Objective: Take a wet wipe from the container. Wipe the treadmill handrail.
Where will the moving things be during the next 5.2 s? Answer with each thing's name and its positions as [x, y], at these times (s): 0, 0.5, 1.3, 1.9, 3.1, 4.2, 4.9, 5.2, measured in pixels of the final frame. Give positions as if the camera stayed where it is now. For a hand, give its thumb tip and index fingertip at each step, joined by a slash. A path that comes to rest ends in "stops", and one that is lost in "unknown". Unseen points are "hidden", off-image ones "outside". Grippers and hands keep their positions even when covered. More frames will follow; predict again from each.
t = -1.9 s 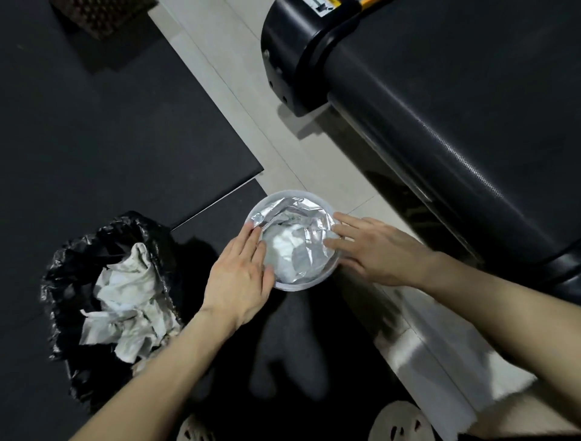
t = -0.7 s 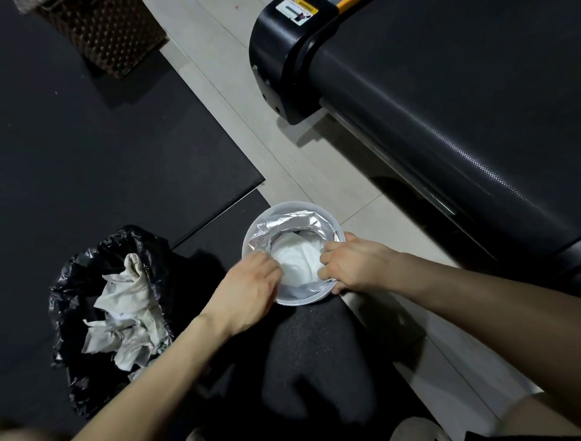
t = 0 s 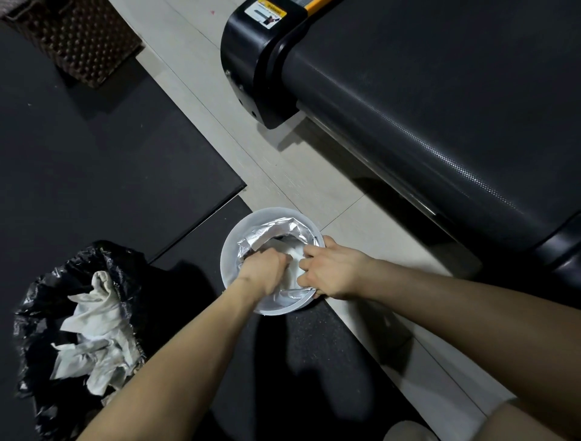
white wet wipe: [290, 266] [288, 265] [239, 271] [237, 239] hidden hidden hidden hidden
left hand: [275, 274]/[283, 264] [276, 270]/[270, 263] [221, 246]/[232, 247] [222, 227]/[207, 234] unknown
right hand: [315, 278]/[313, 282] [315, 281]/[310, 281] [262, 268]/[254, 216] [253, 231]/[259, 230] unknown

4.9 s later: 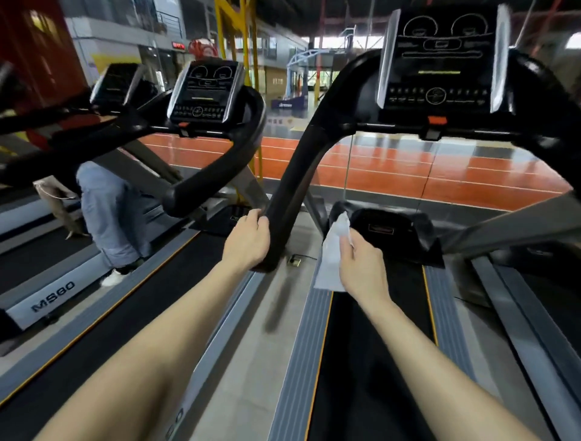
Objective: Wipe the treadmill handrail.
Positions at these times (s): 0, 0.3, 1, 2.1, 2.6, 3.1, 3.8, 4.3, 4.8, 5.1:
white wet wipe: [333, 255] [283, 197] [274, 207] [281, 200] [305, 138] [304, 148] [344, 117] [327, 102] [344, 116] [322, 159]
left hand: [261, 216]/[262, 211] [260, 217]/[264, 205] [258, 222]/[259, 224] [261, 173]/[263, 183] [304, 186]/[274, 176] [303, 192]/[274, 185] [312, 178]/[287, 145] stops
right hand: [348, 238]/[334, 246] [281, 217]/[269, 209] [272, 223]/[264, 213] [289, 209]/[285, 206] [304, 139]/[301, 134] [303, 154]/[292, 144] [341, 119]/[347, 111] [320, 105]/[318, 101] [340, 119]/[343, 112] [337, 159]/[328, 161]

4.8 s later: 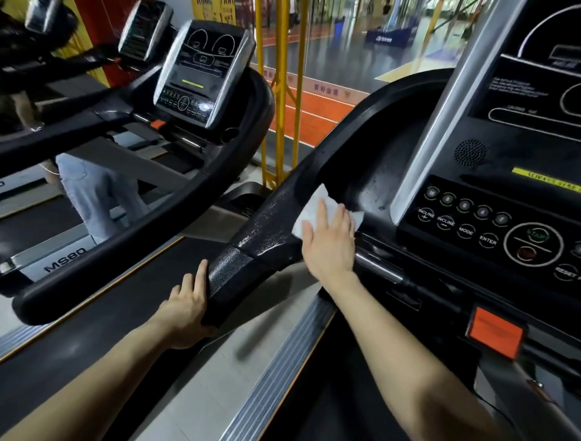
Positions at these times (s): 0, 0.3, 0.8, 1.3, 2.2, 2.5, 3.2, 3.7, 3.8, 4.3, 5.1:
white wet wipe: [324, 214] [235, 314] [314, 199] [324, 198] [269, 296] [279, 222] [182, 312] [133, 368] [215, 287] [106, 404] outside
left hand: [220, 331]/[201, 258] [221, 332]/[199, 258] [218, 330]/[200, 257] [218, 329]/[200, 257] [220, 328]/[204, 257] [189, 350]/[170, 290] outside outside outside outside outside
right hand: [310, 222]/[328, 202] [264, 320]/[250, 313] [336, 222]/[321, 206] [332, 221]/[318, 198] [280, 285]/[268, 279] [288, 215]/[291, 219] [162, 329]/[162, 311] [124, 398]/[111, 369] [200, 302]/[195, 273] [80, 434]/[84, 397] outside

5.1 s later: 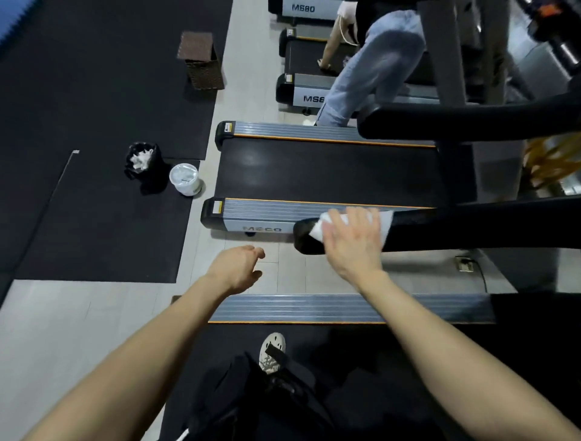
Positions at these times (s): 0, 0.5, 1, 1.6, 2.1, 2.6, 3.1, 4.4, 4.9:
white wet wipe: [350, 226] [337, 225] [506, 216] outside outside outside outside outside outside
left hand: [261, 268]/[262, 252] [258, 261]/[258, 248] [332, 211]/[334, 212] outside outside outside outside outside outside
right hand: [332, 220]/[341, 214] [325, 224]/[330, 218] [489, 215]/[493, 199] outside outside outside outside outside outside

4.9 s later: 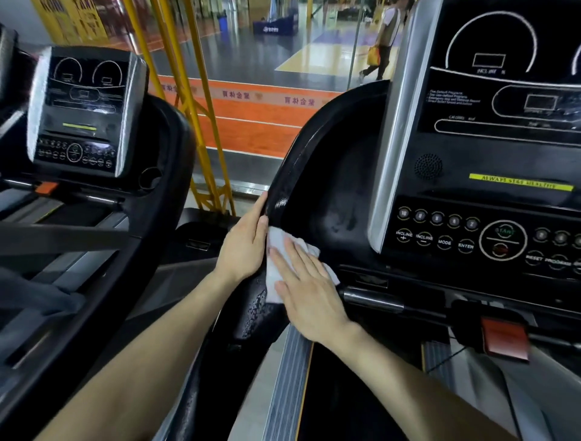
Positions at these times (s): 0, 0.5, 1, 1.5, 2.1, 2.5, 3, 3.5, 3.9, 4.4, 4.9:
white wet wipe: [292, 264] [345, 289] [387, 297] [409, 309] outside [566, 349] [548, 338] [547, 339] [530, 334] [539, 334] [545, 337]
left hand: [264, 214]/[264, 190] [268, 218]/[265, 191] [269, 233]/[259, 204] [264, 238]/[257, 211] [390, 311]/[382, 286] [383, 322]/[375, 297] [379, 319]/[373, 300] [417, 320]/[379, 298] [402, 317]/[371, 294] [397, 316]/[374, 295] [385, 313]/[374, 295]
right hand: [282, 279]/[279, 246] [331, 307]/[337, 279] [369, 308]/[379, 282] [385, 307]/[398, 284] outside [510, 347]/[506, 312] [511, 339]/[507, 314] [526, 341]/[511, 312] [525, 350]/[531, 315] [551, 360]/[548, 321] [570, 363]/[557, 328]

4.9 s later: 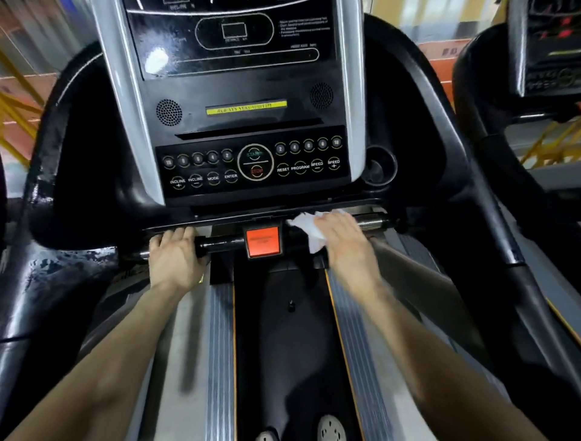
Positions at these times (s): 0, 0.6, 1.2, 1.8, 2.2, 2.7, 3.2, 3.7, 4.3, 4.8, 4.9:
white wet wipe: [313, 229] [167, 245] [214, 237] [247, 256] [343, 275] [470, 313] [551, 225] [468, 183] [462, 174] [427, 200] [455, 207]
left hand: [210, 257]/[195, 245] [158, 260]/[165, 244] [173, 264]/[167, 236] [240, 251]/[242, 234] [343, 248]/[341, 232] [449, 292]/[452, 273] [442, 243]/[447, 207] [425, 235]/[421, 188] [419, 234]/[414, 185] [401, 236]/[406, 191] [402, 234]/[403, 191]
right hand: [332, 242]/[318, 219] [169, 275]/[168, 241] [229, 257]/[229, 232] [279, 258]/[268, 245] [375, 281]/[370, 269] [517, 321]/[506, 323] [560, 256]/[569, 220] [446, 204]/[469, 174] [449, 192]/[455, 169] [411, 223]/[418, 197] [441, 233]/[448, 203]

